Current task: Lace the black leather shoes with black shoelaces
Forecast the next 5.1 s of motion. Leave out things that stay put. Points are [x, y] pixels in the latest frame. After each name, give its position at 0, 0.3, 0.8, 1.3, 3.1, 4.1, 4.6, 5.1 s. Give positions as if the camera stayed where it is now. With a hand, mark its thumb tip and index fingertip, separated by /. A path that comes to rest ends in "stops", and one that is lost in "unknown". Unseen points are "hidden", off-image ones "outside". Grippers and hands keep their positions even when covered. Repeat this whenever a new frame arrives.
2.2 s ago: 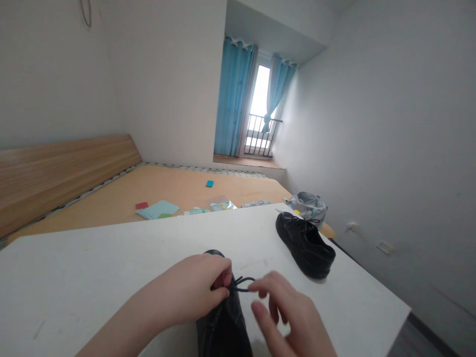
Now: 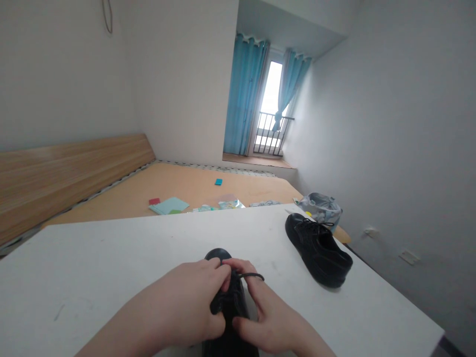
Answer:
black leather shoe: [229, 312] [229, 315] [226, 328] [225, 313] [214, 322] [216, 320] [217, 318] [210, 327]
black shoelace: [242, 278] [242, 291] [234, 285] [230, 302] hidden [223, 291] [250, 273] [248, 284]
left hand: [215, 315]/[223, 298] [215, 312]/[221, 314] [223, 295]/[220, 298] [222, 276]/[211, 293] [237, 274]/[222, 293] [217, 275]/[214, 288] [213, 285]/[213, 296] [230, 264]/[227, 278]
right hand: [240, 327]/[223, 275] [247, 321]/[237, 302] [240, 315]/[238, 315] [243, 267]/[251, 287] unknown

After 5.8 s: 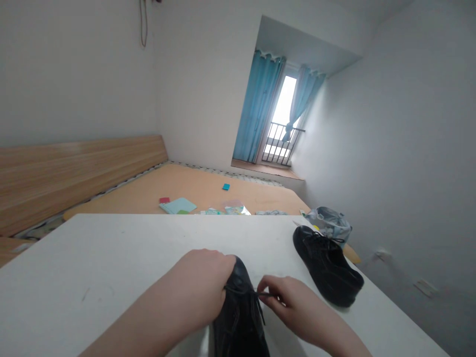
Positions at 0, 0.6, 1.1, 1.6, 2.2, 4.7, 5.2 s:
black leather shoe: [239, 315] [239, 322] [239, 322] [239, 322] [248, 337] [227, 341] [201, 338]
black shoelace: [257, 299] [244, 251] [235, 244] [258, 252] [276, 286] [283, 332] [283, 332]
left hand: [222, 285]/[232, 290] [201, 243]/[195, 258] [210, 223]/[203, 238] [249, 264]/[256, 259] [245, 329]/[257, 289] [232, 313]/[237, 321] [216, 287]/[214, 301]
right hand: [264, 292]/[260, 298] [299, 255]/[298, 263] [243, 261]/[234, 267] unknown

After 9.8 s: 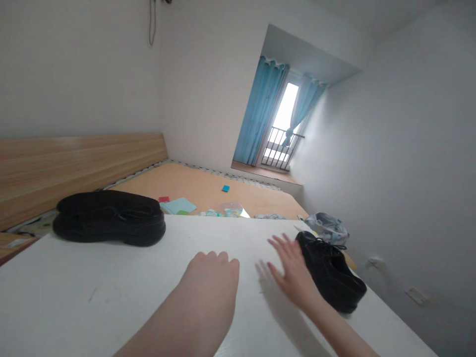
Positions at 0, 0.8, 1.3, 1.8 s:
black leather shoe: [332, 273] [257, 322] [236, 341] [231, 352]
black shoelace: [326, 247] [326, 247] [252, 306] [289, 259]
left hand: [222, 287]/[230, 287] [225, 291]/[234, 289] [245, 295]/[246, 305] [306, 263]/[303, 278]

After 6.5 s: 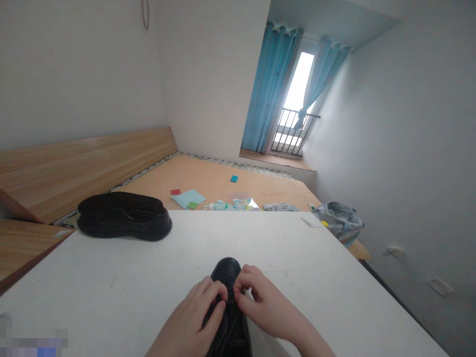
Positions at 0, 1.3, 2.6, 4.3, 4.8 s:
black leather shoe: [229, 312] [226, 320] [226, 320] [229, 312] [229, 302]
black shoelace: [231, 296] [231, 299] [237, 307] [283, 334] [283, 334]
right hand: [238, 296]/[238, 302] [238, 313]/[238, 321] [264, 308]/[269, 324] unknown

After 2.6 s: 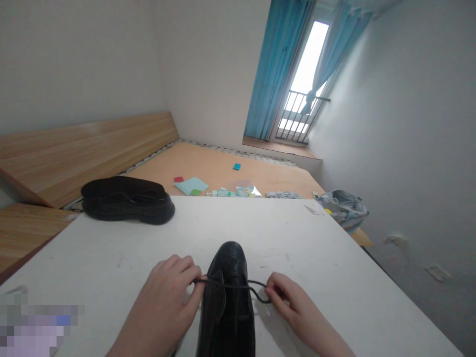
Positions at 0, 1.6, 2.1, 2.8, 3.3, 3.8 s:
black leather shoe: [227, 302] [231, 291] [231, 282] [232, 293] [209, 305] [213, 305]
black shoelace: [239, 287] [290, 317] stops
black insole: hidden hidden hidden [321, 277] [232, 283] [236, 297]
left hand: [199, 279]/[199, 293] [218, 300]/[237, 291] [215, 298]/[233, 289] [220, 305]/[221, 327] [209, 285]/[214, 299] [214, 295]/[225, 303]

